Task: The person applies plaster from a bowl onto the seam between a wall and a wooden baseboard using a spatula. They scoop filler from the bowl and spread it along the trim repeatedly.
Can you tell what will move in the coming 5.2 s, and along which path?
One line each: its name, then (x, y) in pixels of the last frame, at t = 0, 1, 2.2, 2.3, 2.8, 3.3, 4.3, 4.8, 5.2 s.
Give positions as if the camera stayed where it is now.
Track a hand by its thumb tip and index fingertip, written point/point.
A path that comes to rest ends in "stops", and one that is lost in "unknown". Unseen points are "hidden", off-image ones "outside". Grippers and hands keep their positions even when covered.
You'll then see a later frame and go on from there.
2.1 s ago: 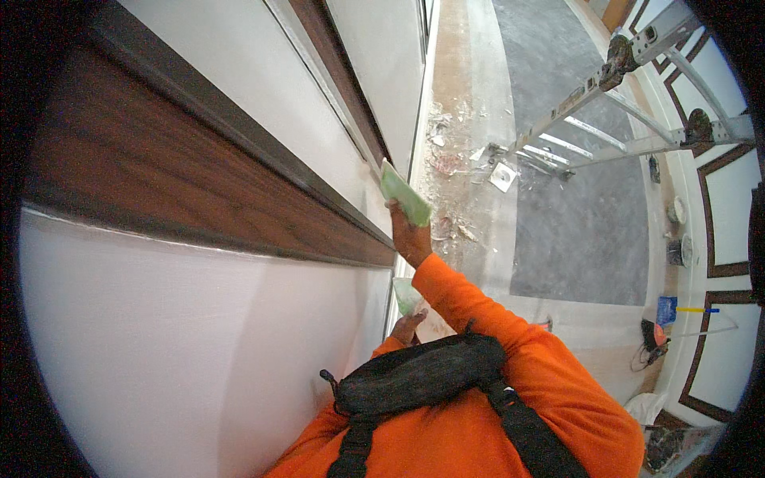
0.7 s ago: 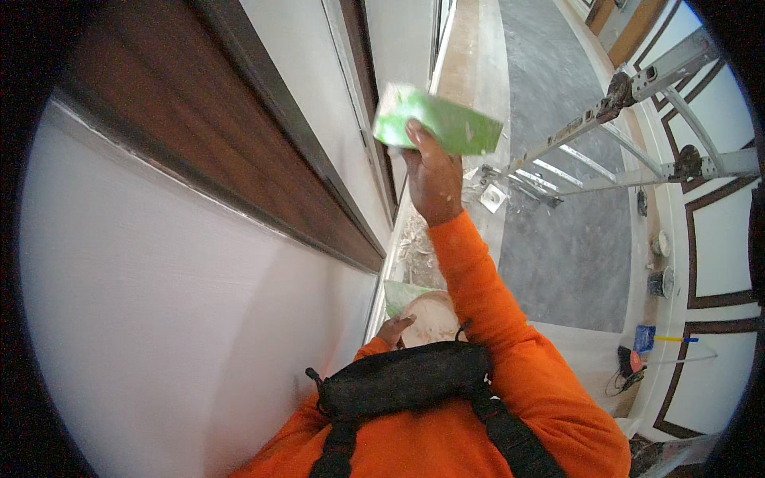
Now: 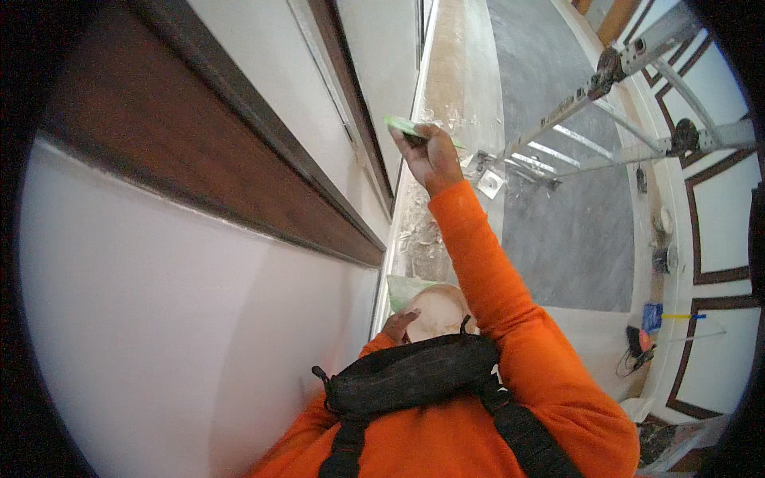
small green plastic spatula: (416, 130) (410, 117) (394, 194) (390, 190) (395, 196) (410, 181) (422, 144) (381, 198) (403, 198)
round bowl of plaster: (439, 315) (438, 314) (424, 323) (423, 324) (422, 326) (428, 320) hidden hidden hidden
right hand: (414, 131)/(409, 126) (398, 136)/(392, 126) (383, 200)/(383, 194) (380, 196)/(379, 190) (389, 199)/(385, 197) (398, 187)/(395, 182) (406, 159)/(403, 148) (373, 203)/(375, 200) (395, 200)/(393, 198)

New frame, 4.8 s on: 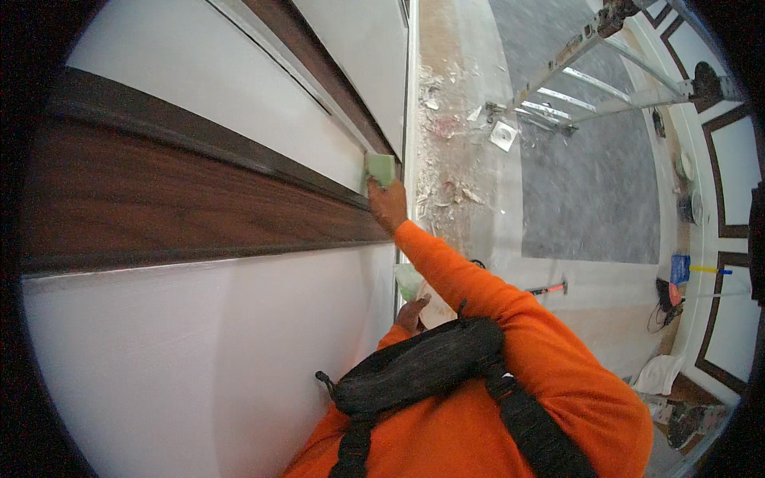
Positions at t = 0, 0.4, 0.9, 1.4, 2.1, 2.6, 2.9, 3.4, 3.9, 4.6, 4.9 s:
small green plastic spatula: (380, 170) (404, 166) (395, 159) (415, 157) (375, 151) (389, 109) (379, 138) (358, 70) (386, 120) (329, 152) (393, 145)
round bowl of plaster: hidden hidden hidden hidden (447, 295) (460, 289) (461, 289) (473, 283) (460, 284) (451, 287) (456, 281)
wide green plaster-stained scraper: hidden hidden hidden hidden (413, 272) (422, 267) (421, 263) (433, 258) (426, 259) stops
right hand: (372, 177)/(375, 173) (396, 170)/(394, 168) (383, 167)/(385, 157) (405, 162)/(404, 155) (365, 160)/(366, 150) (384, 111)/(377, 103) (373, 136)/(362, 136) (357, 70)/(357, 63) (376, 133)/(374, 111) (336, 177)/(328, 148) (390, 154)/(380, 144)

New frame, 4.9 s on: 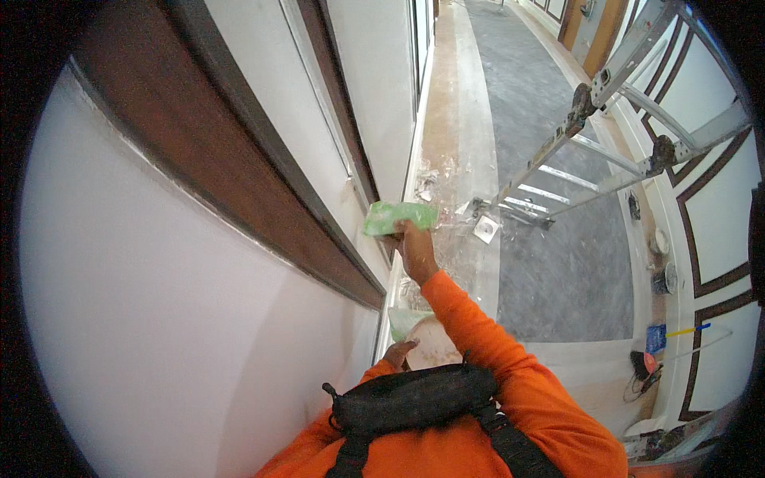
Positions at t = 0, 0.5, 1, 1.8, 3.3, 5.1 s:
small green plastic spatula: (399, 217) (357, 185) (401, 201) (403, 173) (400, 199) (477, 241)
round bowl of plaster: (433, 344) (422, 346) (441, 348) (443, 343) (438, 341) (442, 267)
wide green plaster-stained scraper: (403, 321) (393, 328) (411, 324) (409, 318) (405, 318) (395, 234)
left hand: (416, 342)/(420, 345) (410, 345)/(413, 347) (418, 342)/(424, 347) (419, 338)/(424, 343) (418, 336)/(423, 340) (399, 258)/(413, 253)
right hand: (396, 223)/(389, 216) (345, 188)/(370, 180) (398, 206)/(394, 189) (396, 178)/(391, 158) (398, 203)/(395, 194) (469, 254)/(468, 244)

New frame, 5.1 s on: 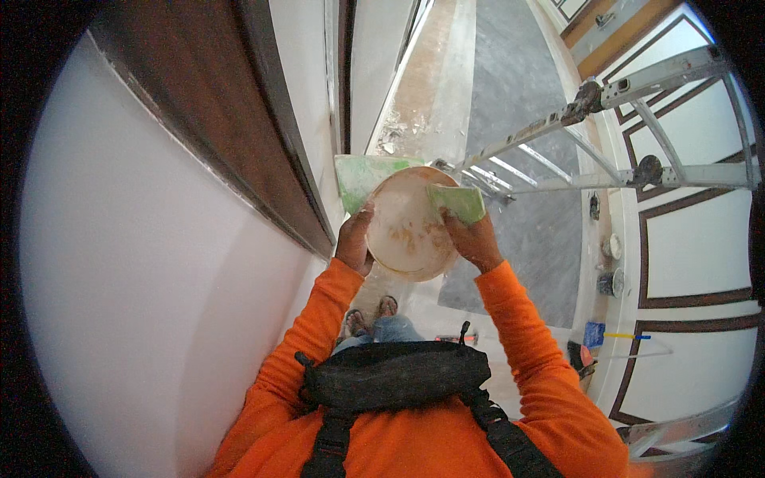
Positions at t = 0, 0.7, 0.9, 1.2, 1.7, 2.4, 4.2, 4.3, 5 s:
small green plastic spatula: (457, 202) (463, 159) (441, 189) (471, 155) (486, 171) (401, 123) (388, 76) (387, 87) (365, 122)
round bowl of plaster: (412, 223) (431, 184) (430, 182) (444, 192) (449, 202) (407, 279) (400, 283) (398, 283) (397, 290)
wide green plaster-stained scraper: (365, 177) (375, 138) (371, 142) (385, 141) (392, 151) (365, 251) (362, 254) (358, 254) (365, 258)
left hand: (366, 205)/(381, 202) (398, 186)/(399, 179) (394, 186)/(394, 179) (406, 189)/(413, 187) (405, 192)/(417, 193) (375, 265)/(387, 269) (371, 271)/(377, 277) (369, 272)/(373, 276) (378, 275)/(381, 277)
right hand: (446, 214)/(445, 203) (448, 165)/(448, 153) (435, 197)/(437, 183) (459, 167)/(461, 151) (468, 184)/(471, 172) (401, 120)/(386, 122) (369, 91)/(368, 82) (371, 97)/(370, 89) (351, 122)/(349, 112)

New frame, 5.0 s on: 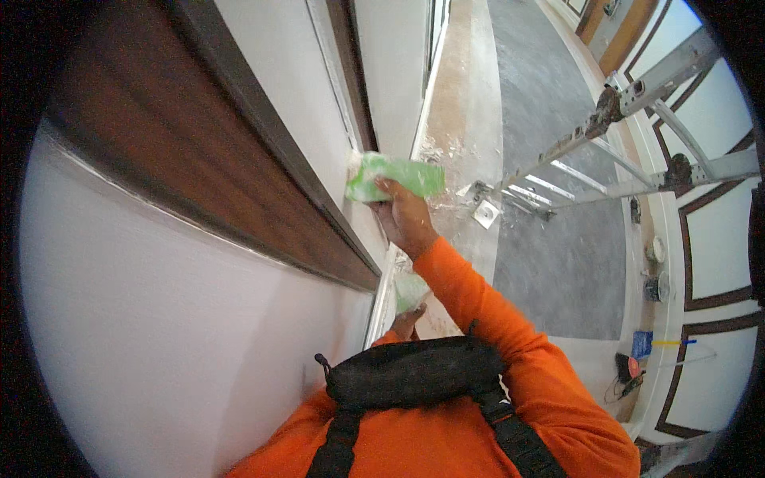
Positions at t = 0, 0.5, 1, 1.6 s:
small green plastic spatula: (394, 178) (390, 199) (392, 116) (382, 141)
right hand: (381, 181)/(379, 170) (378, 203)/(379, 193) (372, 121)/(374, 103) (385, 128)/(378, 129)

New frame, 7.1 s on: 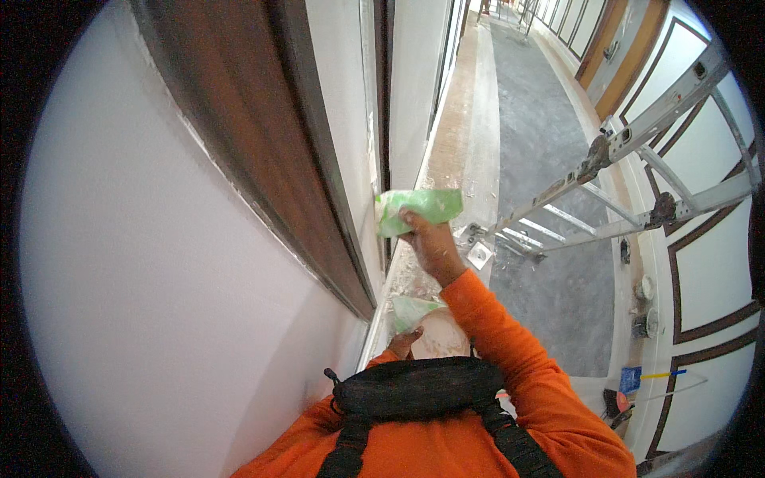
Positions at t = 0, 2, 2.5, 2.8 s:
small green plastic spatula: (417, 209) (405, 173) (406, 219) (413, 160)
right hand: (408, 214)/(406, 204) (388, 180)/(384, 176) (391, 221)/(387, 215) (398, 165)/(393, 162)

